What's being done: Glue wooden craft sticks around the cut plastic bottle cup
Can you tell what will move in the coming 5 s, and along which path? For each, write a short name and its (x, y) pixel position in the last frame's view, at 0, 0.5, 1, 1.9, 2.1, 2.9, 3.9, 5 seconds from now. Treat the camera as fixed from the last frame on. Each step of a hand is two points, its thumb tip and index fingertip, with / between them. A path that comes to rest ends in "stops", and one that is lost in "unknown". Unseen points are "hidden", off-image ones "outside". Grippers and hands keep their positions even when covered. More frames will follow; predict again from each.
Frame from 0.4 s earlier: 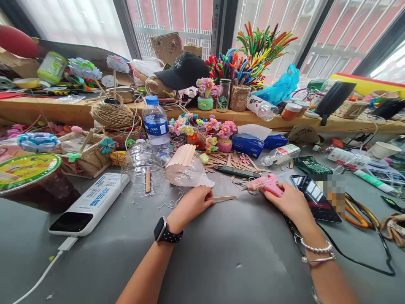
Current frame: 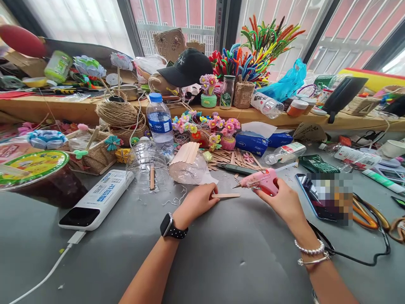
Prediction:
pink hot glue gun: (263, 181) (254, 183) (252, 183) (252, 183) (252, 183) (255, 182) (257, 182) (260, 181)
right hand: (255, 189)/(267, 186) (254, 191)/(259, 190) (253, 192)/(258, 191) (255, 191)/(259, 192) (255, 191)/(259, 191) (256, 190)/(262, 191) (257, 189)/(263, 189) (263, 188)/(267, 190)

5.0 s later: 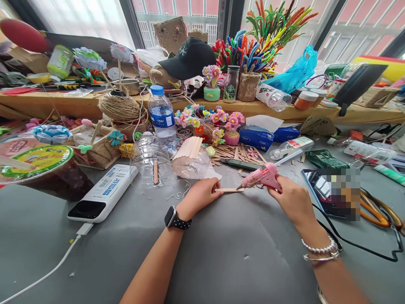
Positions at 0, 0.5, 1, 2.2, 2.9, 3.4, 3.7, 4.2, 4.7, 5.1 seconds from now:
pink hot glue gun: (265, 177) (266, 176) (268, 176) (270, 175) (273, 174) (275, 172) (263, 176) stops
right hand: (267, 184)/(272, 185) (268, 183)/(273, 183) (271, 183)/(277, 187) (276, 184)/(279, 185) (278, 182)/(283, 185) (270, 181)/(282, 185) (264, 184)/(271, 183) (265, 185)/(268, 181) (266, 185)/(268, 178) (266, 185)/(267, 177)

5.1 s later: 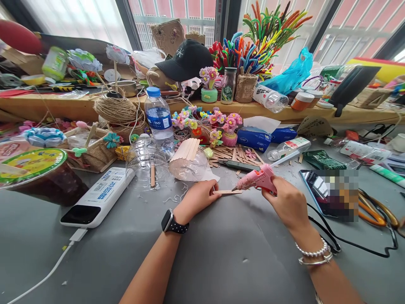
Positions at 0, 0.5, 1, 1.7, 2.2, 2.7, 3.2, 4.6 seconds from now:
pink hot glue gun: (259, 178) (259, 179) (259, 178) (261, 178) (261, 178) (257, 179) (252, 180) (247, 180)
right hand: (264, 186)/(265, 178) (264, 186)/(265, 175) (265, 185)/(266, 169) (266, 185)/(267, 171) (266, 185)/(268, 170) (264, 186)/(264, 172) (257, 187)/(259, 179) (252, 187)/(254, 183)

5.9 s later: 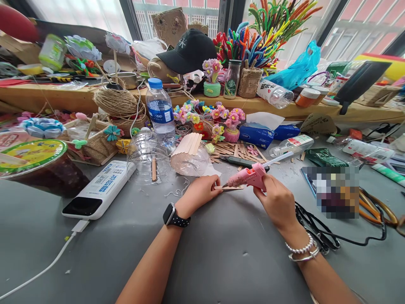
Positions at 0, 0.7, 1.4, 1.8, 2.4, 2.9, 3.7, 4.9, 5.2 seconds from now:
pink hot glue gun: (251, 177) (252, 177) (253, 176) (253, 176) (259, 175) stops
right hand: (258, 184)/(257, 178) (261, 183)/(259, 178) (261, 183)/(259, 175) (261, 183)/(261, 176) (268, 181)/(267, 175) (270, 181)/(269, 176) (270, 182)/(268, 176) (270, 182)/(268, 171) (269, 181)/(267, 165)

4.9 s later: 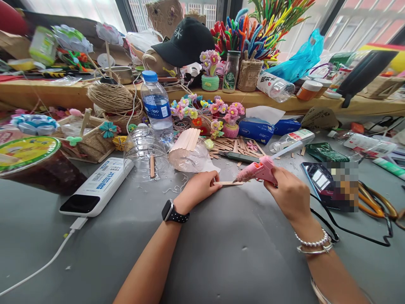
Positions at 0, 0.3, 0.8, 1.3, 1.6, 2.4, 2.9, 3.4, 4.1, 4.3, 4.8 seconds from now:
right hand: (269, 177)/(267, 166) (269, 177)/(266, 160) (269, 176)/(267, 159) (268, 176)/(271, 172) (265, 177)/(271, 173) (265, 177)/(271, 173) (265, 177)/(270, 173) (267, 177)/(271, 171) stops

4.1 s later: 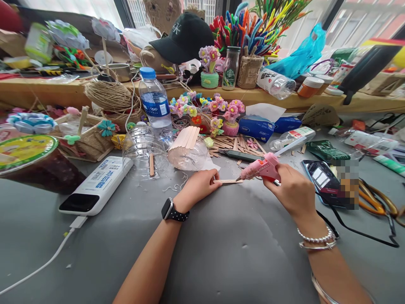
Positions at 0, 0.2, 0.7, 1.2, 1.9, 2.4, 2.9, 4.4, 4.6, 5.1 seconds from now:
pink hot glue gun: (264, 167) (264, 167) (265, 167) (267, 167) (267, 166) (267, 167) (267, 166) (273, 164) (273, 164) (277, 162)
right hand: (267, 175)/(274, 170) (267, 174)/(274, 169) (267, 174)/(274, 170) (269, 175)/(276, 171) (272, 175)/(275, 170) (274, 174)/(274, 169) (275, 175)/(273, 160) (279, 171)/(282, 163) (278, 171)/(283, 164) (281, 171)/(286, 165)

